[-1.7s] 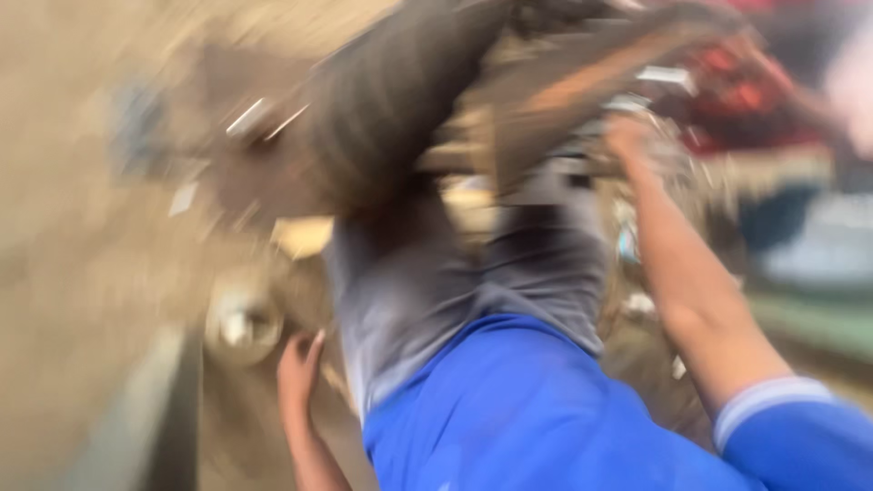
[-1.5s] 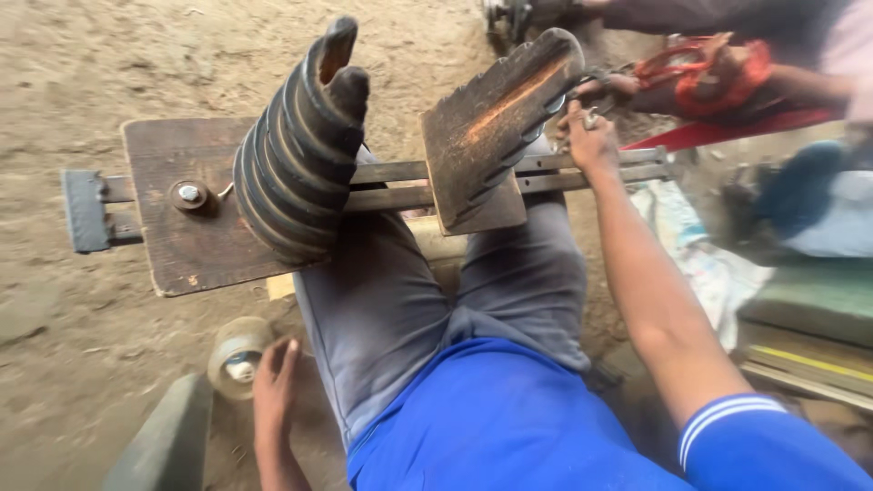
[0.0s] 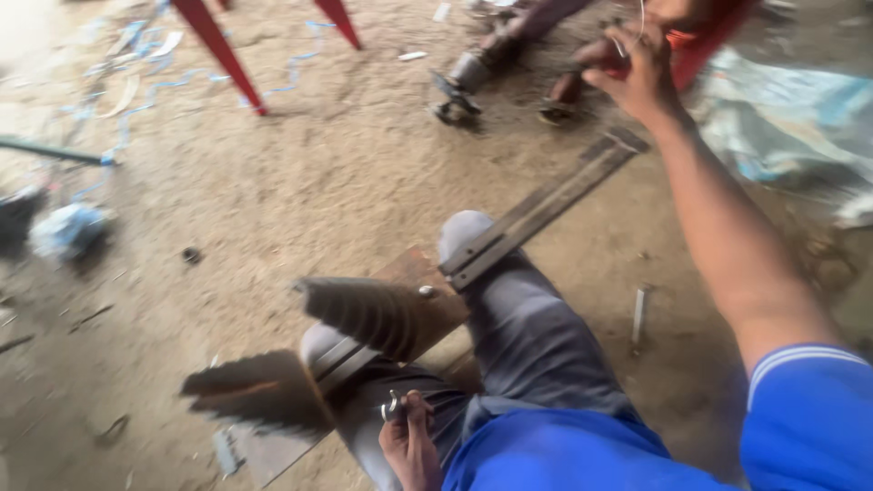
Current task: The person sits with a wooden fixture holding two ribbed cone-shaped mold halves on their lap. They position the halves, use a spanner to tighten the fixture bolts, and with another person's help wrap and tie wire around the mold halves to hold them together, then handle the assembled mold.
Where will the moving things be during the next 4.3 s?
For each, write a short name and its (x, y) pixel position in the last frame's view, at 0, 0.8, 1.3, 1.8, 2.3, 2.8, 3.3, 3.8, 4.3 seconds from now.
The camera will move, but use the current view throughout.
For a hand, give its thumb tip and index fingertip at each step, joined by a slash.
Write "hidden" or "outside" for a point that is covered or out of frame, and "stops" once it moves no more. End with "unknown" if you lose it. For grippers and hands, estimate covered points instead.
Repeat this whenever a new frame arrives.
thin white wire loop: (638, 27) (353, 406) (302, 408) (254, 307) (253, 312) (255, 308) (267, 304) (264, 321) (263, 314)
short open-ended spanner: (396, 409) (326, 447) (220, 465) (159, 375) (141, 389) (152, 387) (164, 375) (155, 400) (148, 389)
left hand: (413, 400)/(424, 400) (343, 419)/(364, 414) (226, 444)/(268, 420) (188, 350)/(211, 364) (181, 364)/(184, 380) (184, 364)/(193, 368) (194, 360)/(199, 368) (192, 378)/(193, 370) (183, 367)/(195, 360)
right hand: (594, 68)/(615, 35) (436, 444)/(422, 416) (391, 330)/(377, 319) (299, 236)/(313, 228) (288, 253)/(304, 247) (293, 247)/(303, 236) (307, 243)/(315, 247) (330, 260)/(320, 249) (333, 259)/(320, 245)

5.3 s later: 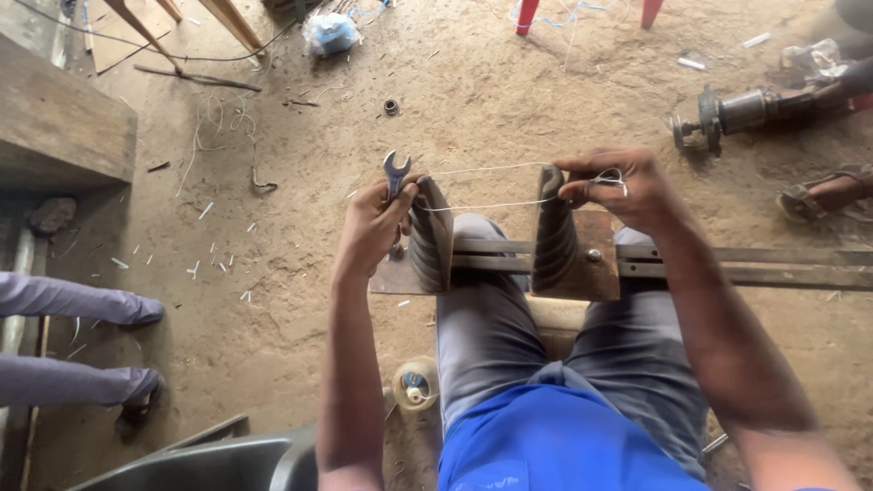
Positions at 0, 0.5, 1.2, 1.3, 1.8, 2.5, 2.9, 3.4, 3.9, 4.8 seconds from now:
short open-ended spanner: (394, 184) (393, 205) (396, 211) (397, 211) (431, 285) (518, 297) (516, 300) (515, 301) (518, 303) (518, 309)
left hand: (414, 190)/(423, 179) (422, 213)/(419, 181) (417, 206)/(422, 181) (417, 206)/(422, 182) (438, 263)/(446, 273) (520, 270)/(531, 272) (521, 274)/(524, 276) (519, 275)/(524, 278) (492, 274)/(519, 268) (513, 283)/(526, 277)
right hand: (571, 192)/(558, 164) (556, 216)/(552, 165) (562, 198)/(557, 170) (560, 204)/(558, 169) (542, 263)/(573, 205) (542, 249)/(565, 191) (542, 253)/(567, 194) (541, 256)/(566, 195) (541, 260)/(566, 199) (540, 266)/(568, 200)

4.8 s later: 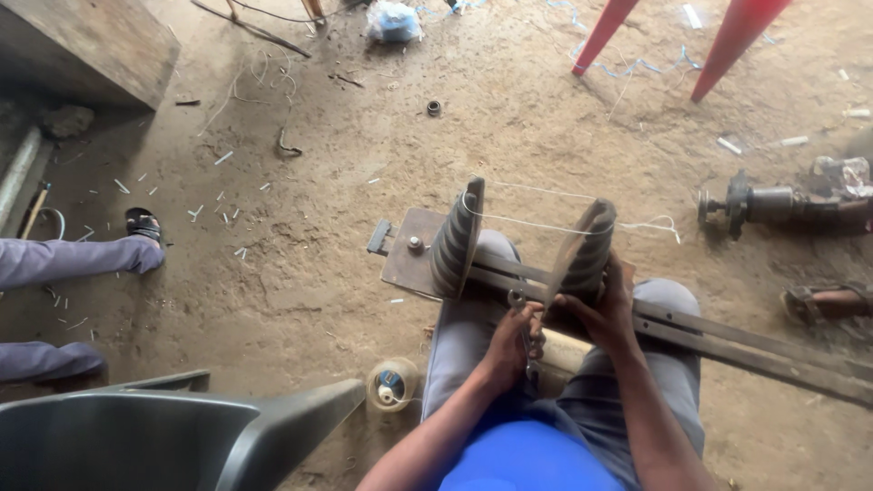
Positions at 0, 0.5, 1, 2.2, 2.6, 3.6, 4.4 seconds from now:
right hand: (557, 299)/(602, 243) (557, 299)/(596, 248) (557, 296)/(595, 246) (579, 302)/(606, 251) (663, 271)/(666, 275) (645, 276)/(652, 280) (641, 277)/(650, 281)

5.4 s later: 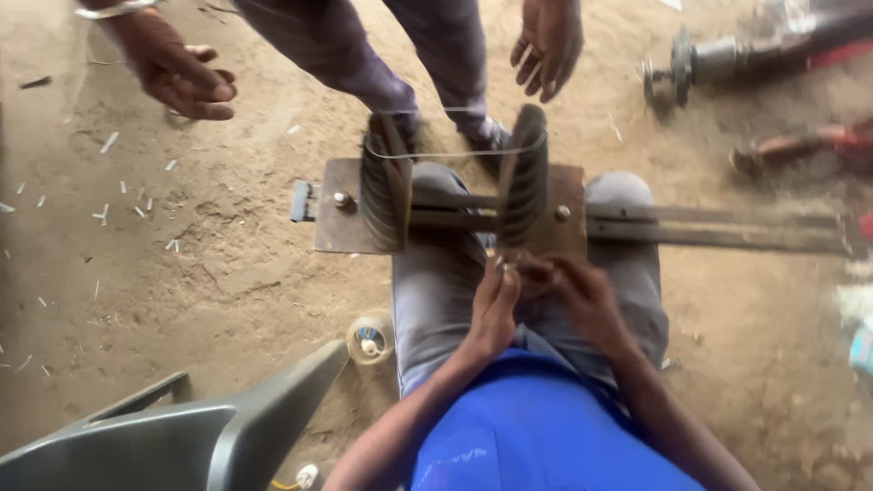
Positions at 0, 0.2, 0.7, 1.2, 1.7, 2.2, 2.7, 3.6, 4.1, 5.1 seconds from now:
wooden fixture with two ribbed mold halves on a metal rail: (525, 215) (525, 215) (525, 215) (525, 215) (525, 215) (484, 209) (500, 219) (534, 231) (540, 227) (549, 232)
short open-ended spanner: (502, 270) (541, 275) (378, 296) (379, 336) (452, 331) (528, 327) stops
long ring spanner: hidden hidden (668, 383) (646, 381) (725, 357) (701, 334) (725, 340) (550, 283) (555, 285) (590, 268)
left hand: (504, 275)/(526, 265) (540, 265)/(566, 261) (343, 273)/(361, 281) (354, 358)/(342, 343) (462, 342)/(469, 325) (502, 280)/(493, 280) (551, 255)/(559, 232) (559, 279)/(561, 248) (571, 284)/(569, 248) (588, 260)/(583, 222)
right hand: (553, 276)/(544, 261) (541, 329)/(531, 315) (764, 369)/(748, 370) (616, 371)/(643, 386) (661, 366)/(666, 358) (656, 400)/(662, 362) (681, 351)/(679, 338) (558, 272)/(537, 280) (563, 272)/(541, 290) (589, 283)/(591, 319)

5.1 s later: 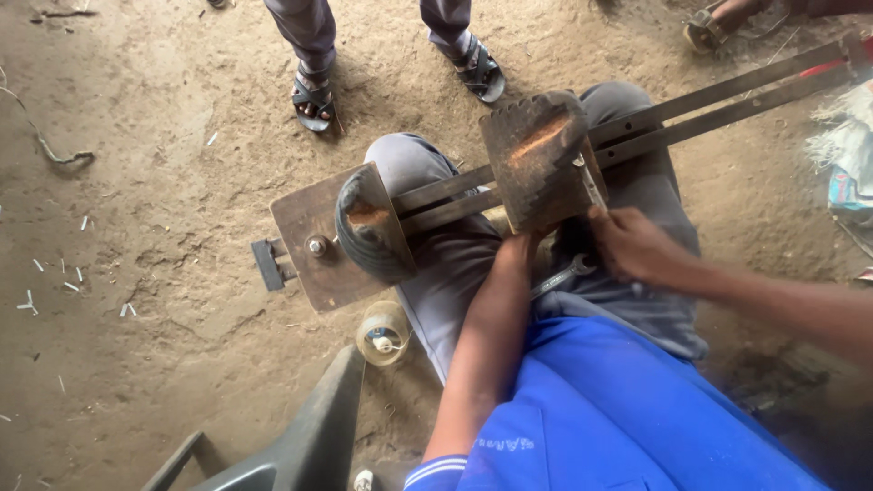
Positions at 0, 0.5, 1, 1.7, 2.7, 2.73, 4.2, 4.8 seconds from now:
wooden fixture with two ribbed mold halves on a metal rail: (535, 170) (528, 169) (525, 167) (511, 162) (511, 164) (511, 164) (512, 168) (506, 160)
long ring spanner: (595, 198) (563, 82) (594, 167) (552, 170) (548, 178) (547, 177) (576, 181) (571, 175)
left hand: (580, 187)/(564, 149) (572, 183)/(554, 141) (578, 188)/(566, 146) (542, 165)/(554, 150) (561, 170)/(560, 144) (554, 167)/(556, 142) (544, 153)/(530, 124) (532, 156)/(540, 136)
right hand: (594, 213)/(605, 247) (561, 76)/(567, 79) (575, 166)/(577, 148) (559, 164)/(556, 141) (560, 163)/(550, 140) (559, 163)/(550, 140) (583, 145)/(573, 123) (593, 155)/(570, 117)

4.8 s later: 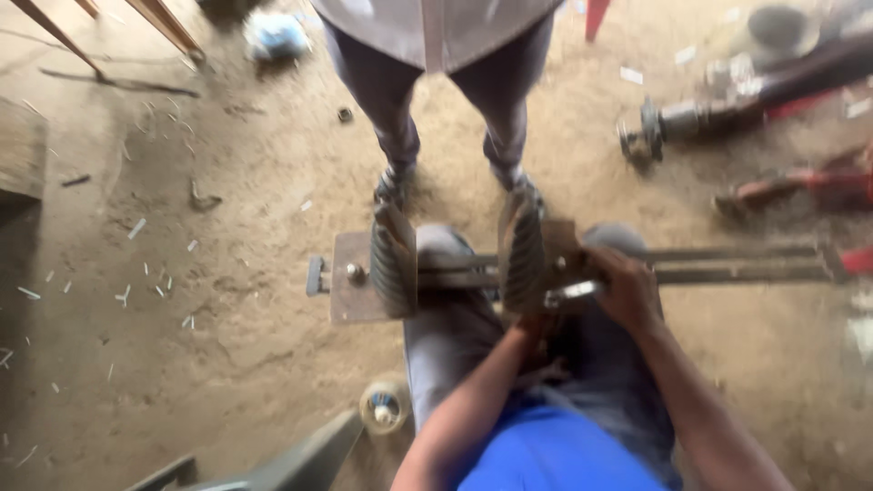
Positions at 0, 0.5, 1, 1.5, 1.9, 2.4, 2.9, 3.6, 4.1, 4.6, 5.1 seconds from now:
left hand: (553, 272)/(564, 257) (586, 360)/(567, 355) outside outside (535, 313)/(495, 267) (540, 316)/(488, 236) (520, 319)/(493, 204) (520, 318)/(494, 209) (513, 313)/(493, 214) (507, 315)/(483, 214) (505, 319)/(485, 213)
right hand: (600, 278)/(581, 243) (599, 275)/(580, 237) (584, 257)/(579, 242) (584, 263)/(579, 243) (591, 266)/(581, 242) (588, 267)/(579, 240) (605, 284)/(578, 238) (602, 290)/(577, 237) (595, 296)/(574, 242) (584, 303)/(569, 241) (586, 301)/(567, 241)

